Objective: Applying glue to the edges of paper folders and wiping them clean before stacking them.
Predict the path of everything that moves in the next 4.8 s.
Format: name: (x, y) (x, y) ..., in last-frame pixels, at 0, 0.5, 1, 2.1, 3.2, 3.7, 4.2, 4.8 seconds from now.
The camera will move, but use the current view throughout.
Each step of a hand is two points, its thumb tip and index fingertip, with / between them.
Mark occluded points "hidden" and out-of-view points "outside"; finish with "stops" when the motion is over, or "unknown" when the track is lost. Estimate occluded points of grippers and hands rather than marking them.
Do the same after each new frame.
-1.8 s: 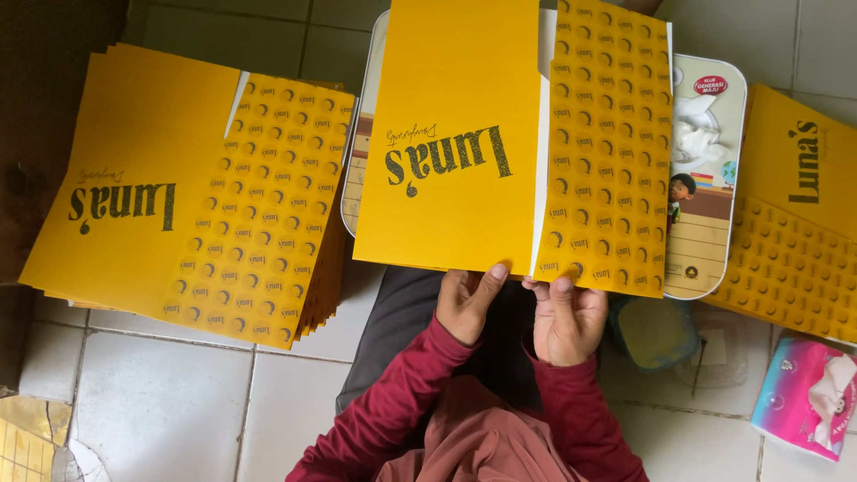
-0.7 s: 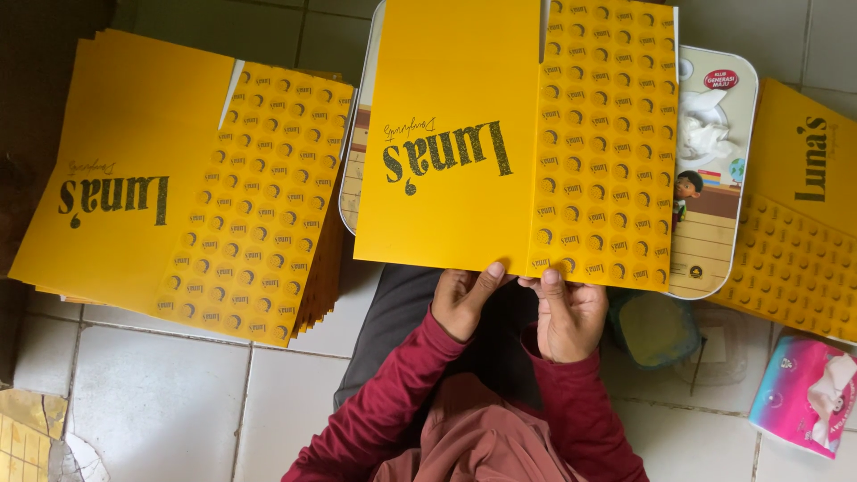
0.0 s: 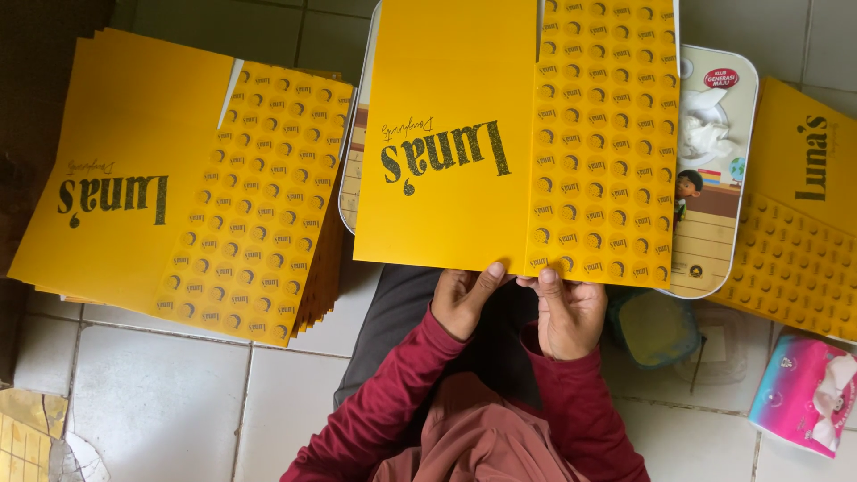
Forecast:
yellow Luna's paper folder: (517, 134) (524, 141) stops
crumpled white tissue wad: (704, 137) (704, 137) (704, 137) (704, 137) (704, 137) (704, 137) (704, 137) (739, 132)
left hand: (502, 263)/(512, 249) (510, 271)/(516, 255) (512, 268)/(517, 247) (538, 128)/(537, 123) (543, 167)/(554, 116) (549, 189)/(555, 115) stops
right hand: (545, 267)/(559, 247) (550, 296)/(542, 287) (546, 266)/(534, 270) (534, 272)/(522, 272) (533, 274)/(522, 266) (532, 274)/(525, 265) (531, 279)/(524, 269) (729, 123)/(738, 122)

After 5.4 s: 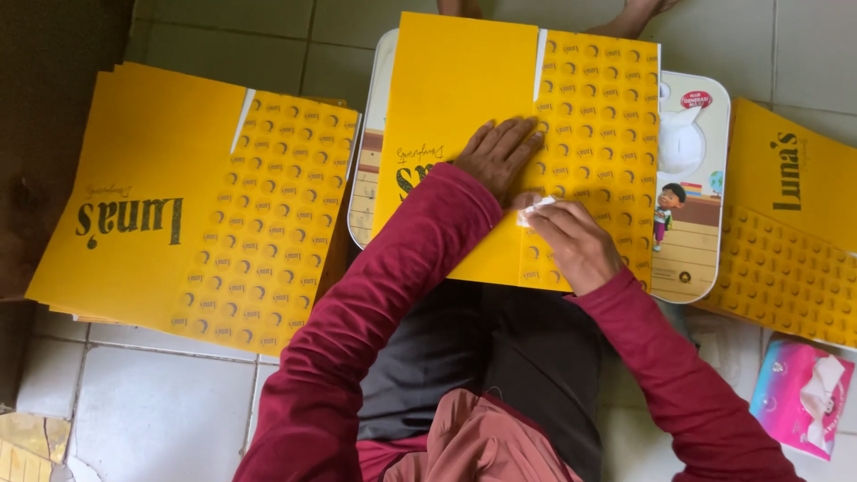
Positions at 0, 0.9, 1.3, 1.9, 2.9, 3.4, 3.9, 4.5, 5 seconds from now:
yellow Luna's paper folder: (522, 154) (510, 121) stops
crumpled white tissue wad: (536, 210) (541, 193) (550, 229) (536, 82) (531, 99) (540, 108) (539, 79) (537, 80) (541, 152)
left hand: (537, 202)/(540, 135) (544, 163)/(528, 103) (545, 158)/(530, 100) (524, 131)/(526, 91) (531, 162)/(497, 87) (532, 160)/(500, 81) (532, 160)/(505, 76) (501, 144)/(512, 97) (506, 143)/(524, 105)
right hand: (545, 224)/(529, 218) (555, 213)/(531, 202) (561, 246)/(537, 243) (535, 120)/(526, 113) (541, 137)/(520, 116) (556, 148)/(529, 126) (549, 132)/(518, 96) (548, 125)/(519, 100) (555, 183)/(521, 166)

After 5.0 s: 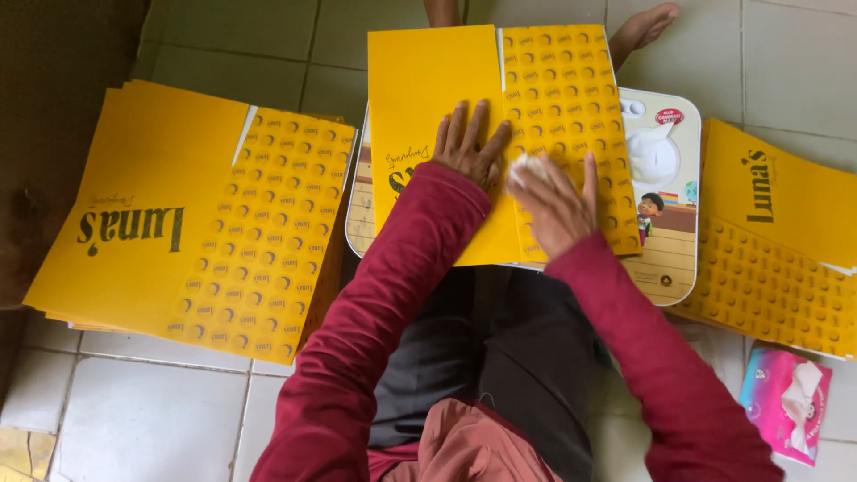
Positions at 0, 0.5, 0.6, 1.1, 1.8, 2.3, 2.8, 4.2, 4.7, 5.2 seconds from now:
crumpled white tissue wad: (526, 170) (537, 237) (532, 206) (537, 241) (515, 78) (535, 238) (512, 82) (533, 237) (517, 85) (534, 222)
left hand: (494, 162)/(510, 127) (499, 162)/(509, 124) (500, 161)/(509, 122) (499, 161)/(508, 124) (502, 162)/(485, 118) (498, 160)/(487, 117) (496, 157)/(483, 114) (495, 162)/(507, 124) (496, 159)/(494, 114) (495, 161)/(503, 121)
right hand: (540, 199)/(509, 183) (548, 259)/(523, 255) (545, 236)/(516, 221) (554, 273)/(521, 259) (527, 118)/(503, 92) (544, 272)/(520, 258) (530, 119)/(493, 100) (548, 272)/(518, 256) (533, 126)/(496, 99) (556, 251)/(521, 237)

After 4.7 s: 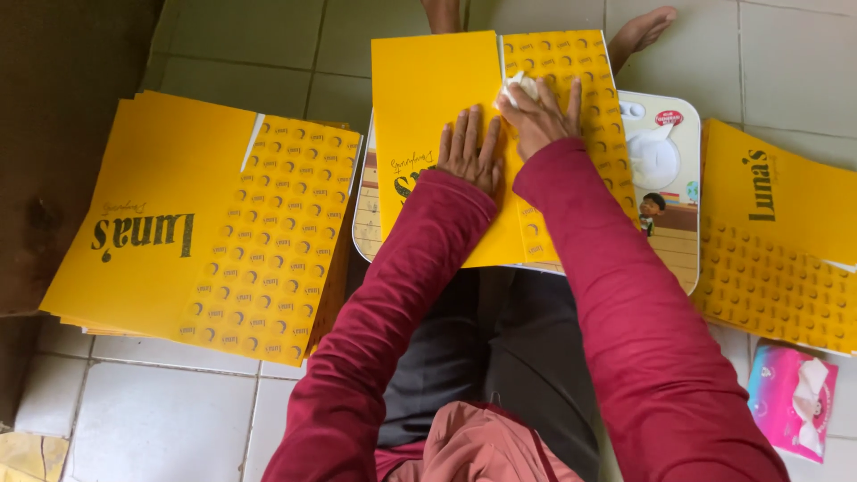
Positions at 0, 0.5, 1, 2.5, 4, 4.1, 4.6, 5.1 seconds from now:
yellow Luna's paper folder: (501, 147) (498, 146) (500, 148) (508, 151) (495, 169) stops
crumpled white tissue wad: (518, 90) (538, 223) (521, 146) (550, 238) hidden hidden (633, 59) (612, 80)
left hand: (499, 163)/(497, 118) (499, 164)/(506, 125) (498, 167)/(495, 122) (534, 253)/(519, 193) (519, 280)/(504, 197) stops
right hand: (535, 129)/(499, 104) (561, 251)/(526, 238) (527, 190)/(504, 161) (549, 264)/(543, 256) (604, 62)/(601, 35) (595, 56)/(595, 30) (601, 59)/(606, 62) (585, 78)/(588, 79)

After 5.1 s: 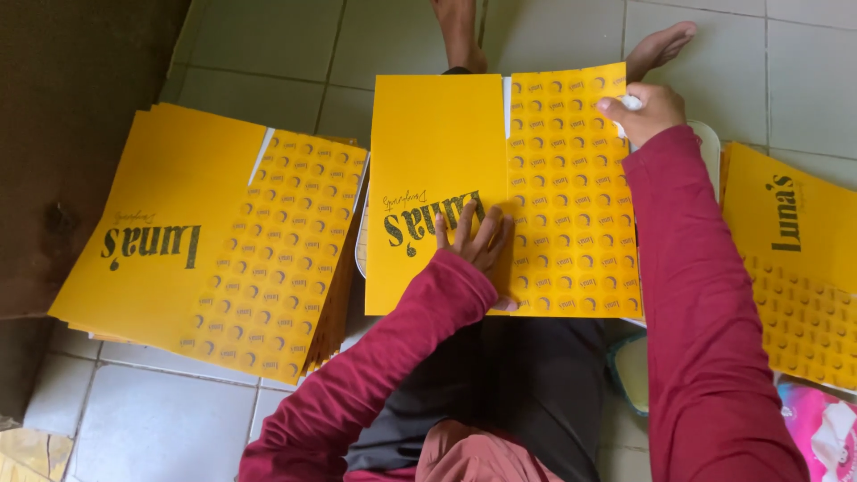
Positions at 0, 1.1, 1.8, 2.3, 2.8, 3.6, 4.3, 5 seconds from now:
crumpled white tissue wad: (628, 107) (627, 109) (520, 187) (517, 163) (517, 166) (531, 251) (531, 255) (523, 262)
left hand: (519, 314)/(508, 220) (519, 312)/(511, 216) (523, 314)/(517, 229) (518, 313)/(512, 225) (517, 313)/(511, 223) (521, 315)/(493, 212) stops
right hand: (600, 104)/(603, 104) (598, 107)/(613, 118) (525, 206)/(512, 201) (530, 185)/(507, 177) (534, 200)/(509, 187) (542, 280)/(513, 269) (539, 287)/(519, 281) (522, 270)/(508, 276)

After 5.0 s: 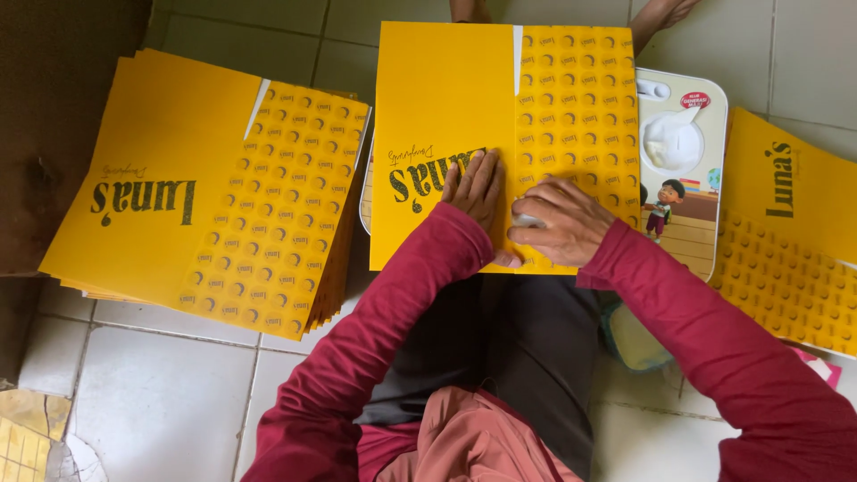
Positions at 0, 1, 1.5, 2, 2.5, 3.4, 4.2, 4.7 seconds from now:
yellow Luna's paper folder: (505, 146) (506, 146) (504, 155) (326, 210) (227, 198) (204, 191) stops
crumpled white tissue wad: (526, 221) (524, 149) (620, 345) (492, 327) (329, 299) (345, 322) hidden hidden
left hand: (525, 274)/(499, 168) (527, 274)/(501, 167) (406, 233)/(371, 203) (152, 288)/(141, 255) (115, 225)/(92, 217) (68, 229)/(9, 209) (579, 213)/(589, 178) (654, 187)/(675, 142)
right hand: (525, 230)/(511, 235) (528, 179)/(508, 170) (629, 296)/(603, 299) (481, 297)/(482, 276) (296, 302)/(325, 246) (320, 310)/(327, 257) (657, 201)/(680, 165) (662, 171)/(713, 114)

